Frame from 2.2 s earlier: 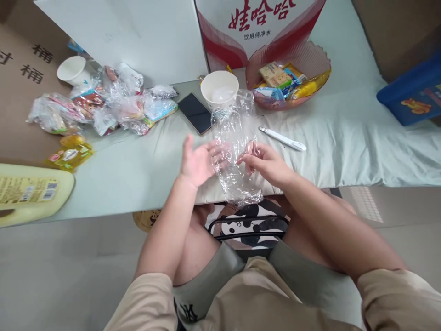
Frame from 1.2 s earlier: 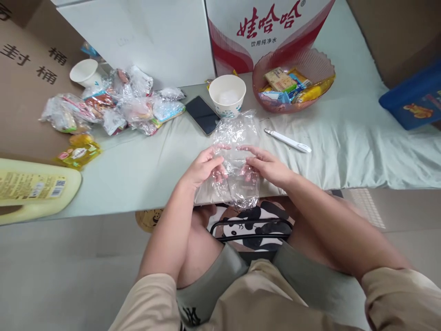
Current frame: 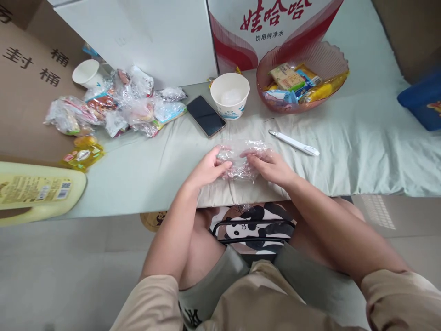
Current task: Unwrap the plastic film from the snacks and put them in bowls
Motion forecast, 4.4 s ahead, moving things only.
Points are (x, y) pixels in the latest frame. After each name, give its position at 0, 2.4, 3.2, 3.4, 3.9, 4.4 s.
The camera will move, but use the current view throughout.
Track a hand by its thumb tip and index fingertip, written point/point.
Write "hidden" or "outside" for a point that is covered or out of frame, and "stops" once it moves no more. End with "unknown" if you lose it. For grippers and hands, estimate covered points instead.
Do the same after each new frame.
green and blue cracker packet: (170, 110) (170, 110) (139, 63) (138, 46) (251, 142) (248, 151)
clear plastic film from cracker packet: hidden hidden (139, 64) (143, 50) (252, 141) (253, 149)
left hand: (235, 164)/(231, 150) (140, 80)/(116, 84) (149, 59)/(139, 70) (146, 45)/(136, 43) (239, 146)/(239, 138) (248, 161)/(246, 154)
right hand: (243, 159)/(240, 161) (252, 142)/(250, 146) (246, 155)/(245, 157) (246, 151)/(246, 154) (252, 147)/(253, 123) (257, 145)/(247, 140)

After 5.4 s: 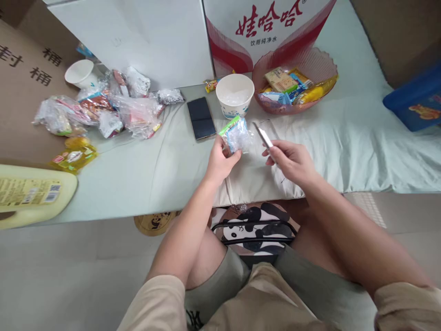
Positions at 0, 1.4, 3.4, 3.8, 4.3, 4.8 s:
green and blue cracker packet: (236, 134) (248, 155) (295, 59) (300, 70) stops
clear plastic film from cracker packet: (244, 139) (251, 166) (210, 153) (216, 165) (232, 170) (232, 177)
white utility knife: (267, 141) (298, 131) stops
left hand: (247, 151)/(234, 138) (245, 167)/(241, 164) (179, 133)/(179, 147) (170, 141)/(177, 146) (215, 175)/(217, 160) (198, 170)/(193, 171)
right hand: (267, 148)/(261, 153) (259, 174)/(255, 173) (288, 61)/(308, 26) (238, 185)/(224, 164) (251, 175)/(243, 163) (266, 169)/(270, 171)

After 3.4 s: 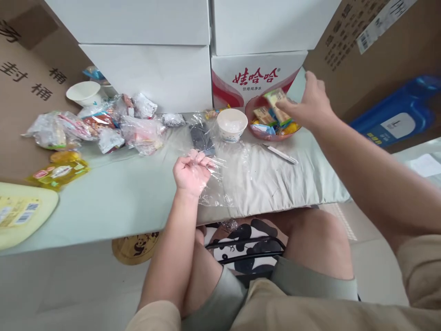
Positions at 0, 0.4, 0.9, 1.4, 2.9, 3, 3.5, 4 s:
clear plastic film from cracker packet: (217, 170) (218, 181) (231, 186) (235, 191) (240, 178) (241, 180) (243, 175) (244, 172)
left hand: (193, 153)/(190, 164) (180, 159)/(185, 163) (216, 190)/(218, 176) (205, 185)/(200, 186) (224, 167)/(222, 178) (229, 173)/(224, 178) (230, 167)/(226, 158) (226, 169)/(226, 163)
right hand: (275, 108)/(286, 90) (237, 199)/(224, 181) (249, 190)/(240, 179) (263, 183)/(266, 185) (262, 171)/(260, 178) (258, 169)/(255, 176) (252, 168)/(251, 168) (262, 167)/(256, 166)

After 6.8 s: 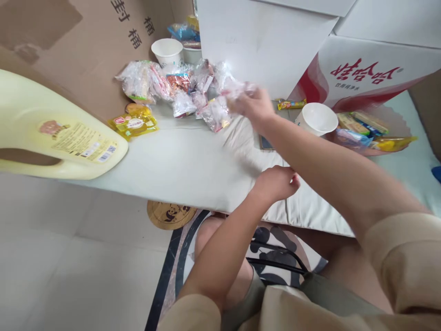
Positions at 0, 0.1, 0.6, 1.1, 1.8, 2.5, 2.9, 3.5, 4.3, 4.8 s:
white utility knife: (367, 169) (367, 169) (367, 169) (367, 169) (367, 169) (353, 172) (334, 181) (376, 165) (390, 165) (390, 165)
pink snack packet: (238, 92) (280, 96) (321, 167) (339, 189) (338, 170) (322, 159) (310, 149) (318, 172) (315, 181) (315, 187)
clear plastic film from pink packet: (236, 92) (281, 96) (319, 178) (329, 193) (327, 168) (312, 156) (298, 146) (325, 179) (305, 177) (309, 174)
left hand: (298, 183)/(294, 185) (297, 179)/(297, 182) (325, 166)/(312, 155) (334, 190)/(329, 179) (341, 174)/(322, 161) (314, 159)/(301, 154) (305, 148)/(283, 144) (304, 171)/(304, 157) (291, 161)/(279, 165) (314, 163)/(298, 164)
right hand: (235, 96)/(233, 98) (269, 98)/(266, 96) (324, 201)/(317, 197) (339, 175)/(336, 170) (324, 180)/(324, 165) (357, 180)/(339, 185) (340, 183)/(327, 187) (372, 177)/(360, 177) (329, 214)/(313, 205) (313, 193)/(309, 179)

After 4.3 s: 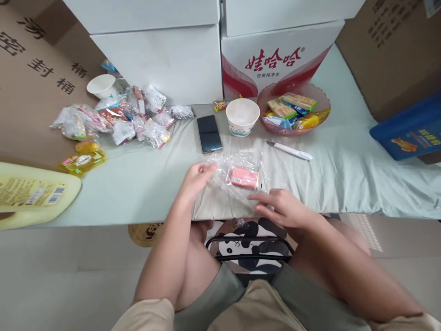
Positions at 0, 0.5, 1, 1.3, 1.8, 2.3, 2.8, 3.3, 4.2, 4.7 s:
pink snack packet: (244, 177) (249, 182) (309, 120) (274, 113) stops
clear plastic film from pink packet: (234, 177) (232, 174) (233, 185) (233, 185) (230, 190) (255, 167) (253, 163) (250, 169) (245, 180) (248, 206)
left hand: (217, 165)/(212, 170) (220, 167)/(216, 168) (208, 169)/(201, 170) (205, 179)/(203, 169) (202, 182)/(214, 173) (200, 145)/(212, 147) (225, 161)/(231, 156) (221, 173)/(215, 148) (207, 170)/(200, 172) (240, 172)/(231, 178)
right hand: (256, 206)/(247, 200) (243, 189)/(241, 177) (297, 124)/(294, 116) (282, 130)/(277, 128) (243, 194)/(241, 167) (272, 160)/(276, 164) (269, 162)/(269, 165) (278, 152)/(280, 151) (288, 173)/(289, 178) (260, 188)/(250, 172)

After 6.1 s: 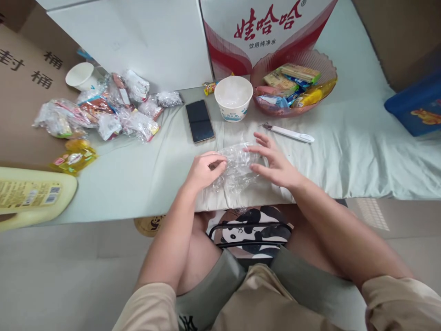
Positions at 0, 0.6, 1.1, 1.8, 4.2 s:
clear plastic film from pink packet: (236, 169) (235, 167) (240, 159) (242, 162) hidden
film-wrapped white snack packet: (142, 126) (142, 126) (142, 126) (142, 126) (168, 127)
left hand: (227, 164)/(228, 165) (226, 155)/(213, 153) (231, 162)/(230, 157) (228, 163)/(221, 152) (216, 173)/(222, 174)
right hand: (249, 166)/(245, 158) (254, 170)/(244, 166) (258, 147)/(253, 146) (254, 157)/(262, 140) (165, 133)/(165, 122)

